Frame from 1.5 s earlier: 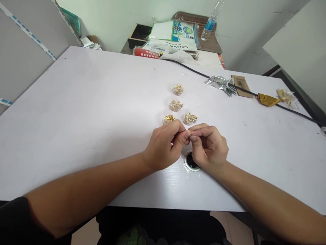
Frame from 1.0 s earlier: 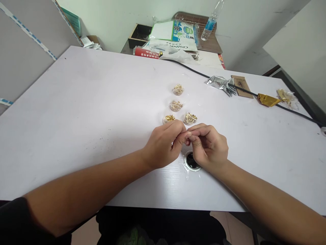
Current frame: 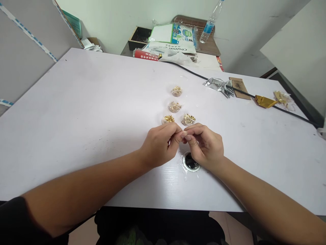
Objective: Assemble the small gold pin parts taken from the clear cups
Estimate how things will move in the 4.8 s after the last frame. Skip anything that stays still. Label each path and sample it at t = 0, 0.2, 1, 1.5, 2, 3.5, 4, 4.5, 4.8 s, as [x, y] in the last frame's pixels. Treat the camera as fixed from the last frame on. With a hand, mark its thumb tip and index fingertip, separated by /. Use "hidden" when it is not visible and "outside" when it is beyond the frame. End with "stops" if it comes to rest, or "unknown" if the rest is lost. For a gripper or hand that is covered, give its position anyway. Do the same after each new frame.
left hand: [184, 132]/[178, 142] [186, 133]/[181, 141] [186, 131]/[179, 143] [193, 128]/[180, 147] [192, 127]/[181, 144] [188, 127]/[180, 142] stops
right hand: [186, 135]/[186, 138] [187, 136]/[185, 138] [191, 133]/[189, 136] [189, 128]/[190, 146] [191, 126]/[190, 144] [192, 126]/[189, 143] [192, 126]/[188, 144] [190, 126]/[187, 143] [189, 126]/[186, 143]

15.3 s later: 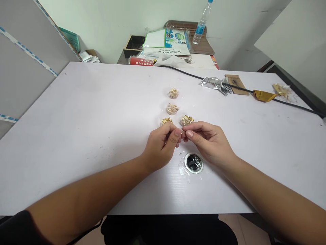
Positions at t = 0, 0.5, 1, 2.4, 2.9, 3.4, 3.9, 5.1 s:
small gold pin: [183, 133] [185, 133] [185, 136] [187, 140] stops
left hand: [181, 129]/[178, 140] [183, 131]/[179, 139] [183, 132]/[178, 140] [186, 134]/[182, 147] [187, 134]/[182, 146] [185, 135]/[179, 145] [186, 136]/[178, 147] [186, 136]/[177, 147]
right hand: [186, 133]/[183, 129] [188, 131]/[191, 133] [187, 136]/[188, 134] [190, 136]/[190, 125] [189, 135]/[189, 126] [187, 135]/[185, 127] [187, 133]/[184, 133] [188, 133]/[183, 135]

